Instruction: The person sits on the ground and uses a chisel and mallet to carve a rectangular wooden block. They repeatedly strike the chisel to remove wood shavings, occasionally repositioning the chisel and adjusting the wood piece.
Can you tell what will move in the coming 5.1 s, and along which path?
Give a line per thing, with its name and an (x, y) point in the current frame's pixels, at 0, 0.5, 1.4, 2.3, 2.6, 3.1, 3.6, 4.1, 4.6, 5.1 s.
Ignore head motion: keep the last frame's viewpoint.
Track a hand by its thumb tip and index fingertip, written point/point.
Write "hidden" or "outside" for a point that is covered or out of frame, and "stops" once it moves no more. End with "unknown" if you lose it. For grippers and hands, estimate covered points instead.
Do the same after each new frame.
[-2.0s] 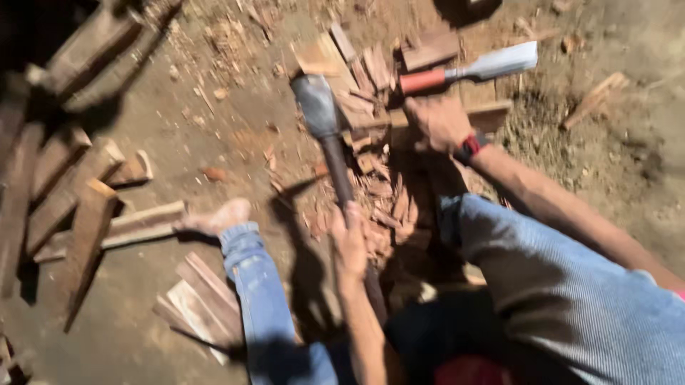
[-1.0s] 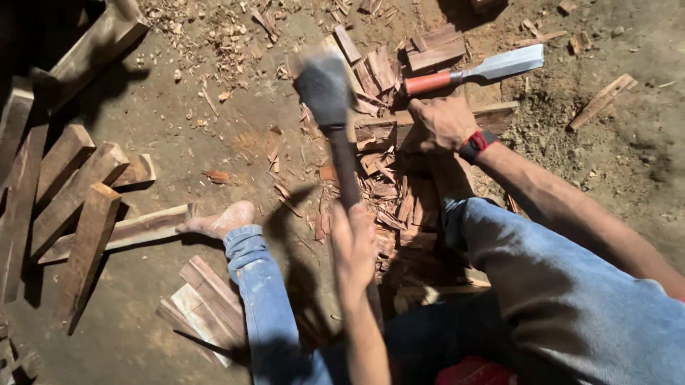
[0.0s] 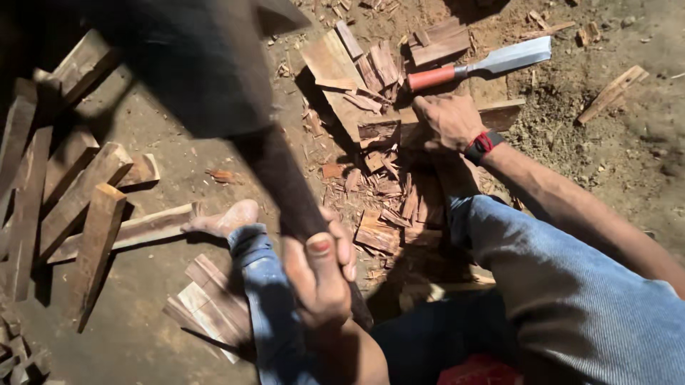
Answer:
adze with steel head and dark wooden handle: (257, 144) (234, 156) (342, 134) (220, 170) (336, 149) (369, 145) (325, 147) (191, 187) (202, 178) (379, 148)
left hand: (319, 240)/(330, 228) (306, 262)/(317, 231) (361, 189)/(369, 189) (316, 263)/(328, 235) (363, 196)/(373, 199) (383, 192)/(390, 201) (356, 215)/(375, 212) (291, 268)/(322, 245) (306, 267)/(325, 243) (396, 203)/(404, 206)
right hand: (426, 147)/(421, 105) (427, 144)/(421, 98) (425, 140)/(427, 104) (430, 149)/(427, 107) (424, 143)/(423, 106) (426, 144)/(426, 109) (428, 145)/(423, 106) (432, 122)/(422, 108) (423, 134)/(417, 109) (421, 141)/(418, 113)

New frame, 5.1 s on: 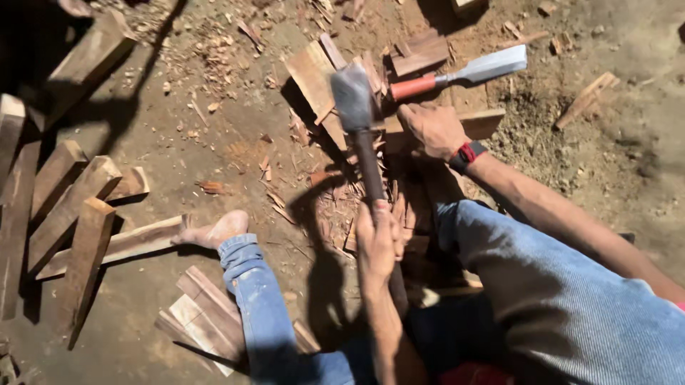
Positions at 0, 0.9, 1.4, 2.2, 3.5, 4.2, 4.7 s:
adze with steel head and dark wooden handle: (364, 148) (318, 153) (258, 155) (363, 225) (290, 146) (286, 143) (228, 147)
left hand: (382, 204)/(391, 207) (349, 220)/(366, 221) (313, 238)/(331, 227) (373, 271)/(361, 265) (333, 214)/(340, 212) (331, 224)/(339, 213) (304, 248)/(316, 221)
right hand: (407, 141)/(403, 112) (408, 141)/(407, 113) (412, 151)/(408, 117) (406, 140)/(387, 95) (407, 150)/(400, 109) stops

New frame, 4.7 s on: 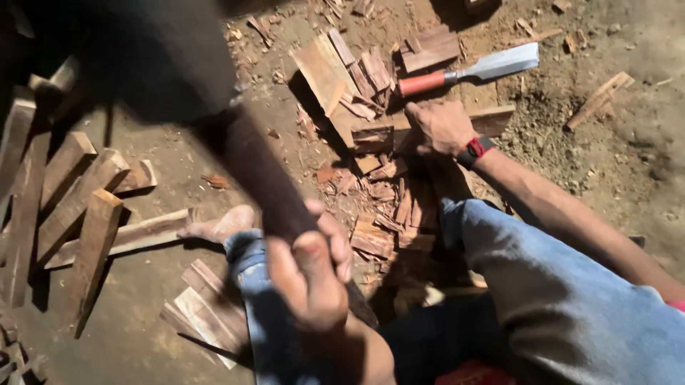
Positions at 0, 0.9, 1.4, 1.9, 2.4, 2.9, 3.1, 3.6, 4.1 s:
adze with steel head and dark wooden handle: (233, 141) (356, 149) (334, 145) (284, 129) (351, 179) (339, 171) (261, 162) (251, 145) (317, 134)
left hand: (307, 244)/(320, 217) (368, 192)/(372, 193) (357, 200)/(360, 201) (325, 210)/(331, 203) (362, 220)/(368, 226) (361, 215)/(366, 213) (315, 239)/(326, 224) (312, 225)/(321, 212) (355, 205)/(363, 201)
right hand: (415, 150)/(409, 108) (415, 153)/(411, 114) (413, 150)/(411, 109) (412, 151)/(410, 109) (409, 136)/(411, 110) (412, 146)/(411, 106) stops

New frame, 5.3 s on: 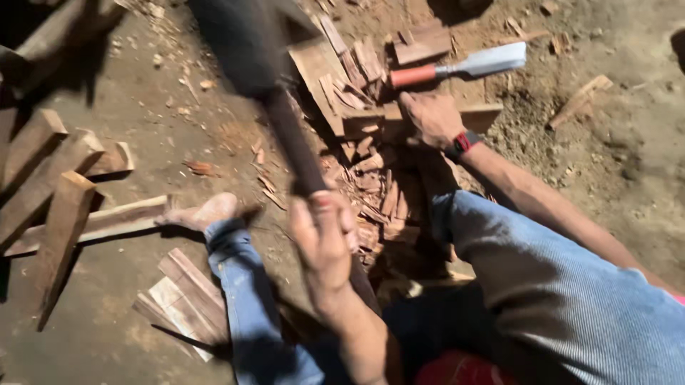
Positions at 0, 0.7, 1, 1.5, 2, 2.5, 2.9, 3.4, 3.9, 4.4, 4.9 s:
adze with steel head and dark wooden handle: (280, 115) (246, 125) (358, 150) (340, 219) (342, 217) (321, 206) (321, 206) (321, 206) (321, 206) (342, 222) (342, 218)
wide chisel with orange handle: (458, 68) (458, 68) (458, 68) (458, 68) (458, 68) (489, 60) (481, 61) (401, 58) (355, 69) (325, 98) (358, 80)
rectangular notched wooden block: (422, 122) (422, 123) (422, 117) (419, 114) (407, 119) (400, 122) (404, 120) (404, 120) (398, 119) (405, 116) (405, 116)
left hand: (329, 200)/(335, 202) (310, 206)/(322, 202) (377, 196)/(382, 196) (351, 265)/(338, 262) (357, 259)/(342, 251) (393, 159)/(352, 122) (377, 130)/(354, 97) (340, 108)/(333, 94) (346, 123)/(319, 113) (356, 233)/(353, 232) (356, 224)/(358, 219)
right hand: (408, 139)/(410, 105) (411, 137)/(411, 103) (403, 132)/(407, 101) (393, 141)/(389, 83) (407, 117)/(371, 95) (423, 62)/(396, 39) (424, 61)/(388, 53) (394, 71)/(385, 29) (363, 97)/(341, 64) (323, 120)/(315, 95) (326, 100)/(340, 83)

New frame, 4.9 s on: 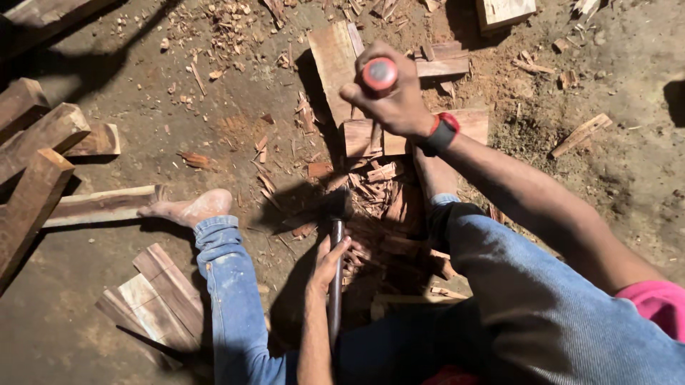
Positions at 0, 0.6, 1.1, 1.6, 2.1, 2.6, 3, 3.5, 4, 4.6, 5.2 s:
adze with steel head and dark wooden handle: (336, 229) (337, 228) (248, 204) (245, 214) (297, 197) (264, 256) (292, 197) (292, 237) (346, 226) (367, 236) (366, 235)
wide chisel with orange handle: (378, 88) (357, 114) (365, 120) (364, 139) (371, 139) (367, 165) (386, 115) (406, 86) (424, 60) (433, 81) (433, 79)
left hand: (347, 237)/(349, 232) (356, 243)/(348, 238) (311, 202)/(304, 204) (311, 204)/(296, 193) (322, 213)/(310, 194) (307, 239)/(297, 217) (320, 222)/(303, 199) (320, 232)/(316, 226) (353, 261)/(341, 248) (378, 257)/(366, 250) (373, 266)/(359, 259)
right hand: (340, 104)/(355, 90) (334, 127)/(356, 118) (350, 143)/(352, 109) (353, 155)/(362, 140) (355, 152)/(369, 124) (359, 179)/(356, 157) (362, 124)/(372, 118) (361, 179)/(359, 157) (368, 58)/(380, 48) (383, 79)/(369, 64) (370, 135)/(343, 112)

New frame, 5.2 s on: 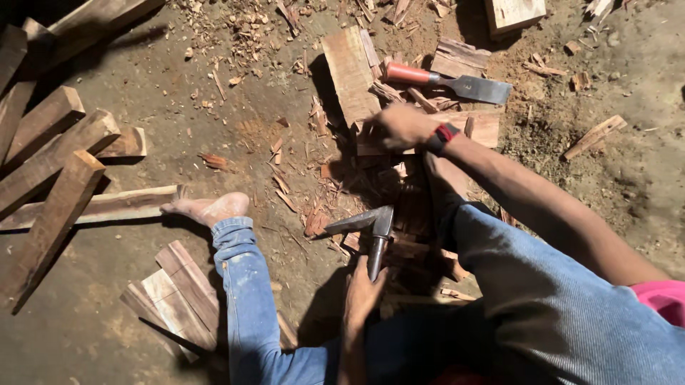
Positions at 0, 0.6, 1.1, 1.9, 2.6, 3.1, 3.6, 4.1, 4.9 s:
adze with steel head and dark wooden handle: (379, 237) (380, 243) (335, 166) (365, 146) (324, 125) (350, 125) (341, 133) (366, 133) (297, 111)
rectangular notched wooden block: (426, 132) (430, 132) (432, 135) stops
left hand: (386, 269)/(372, 261) (383, 286)/(364, 280) (352, 239)/(360, 243) (377, 190)/(384, 196) (348, 200)/(361, 198) (374, 193)/(382, 203) (360, 192)/(370, 197) (381, 188)/(387, 199) (338, 215)/(351, 208)
right hand: (384, 139)/(358, 116) (414, 145)/(401, 97) (423, 120)/(411, 108) (412, 136)/(408, 108) (416, 151)/(418, 112) (414, 148)/(413, 105) (420, 119)/(410, 105) (416, 137)/(416, 118) (421, 125)/(412, 112)

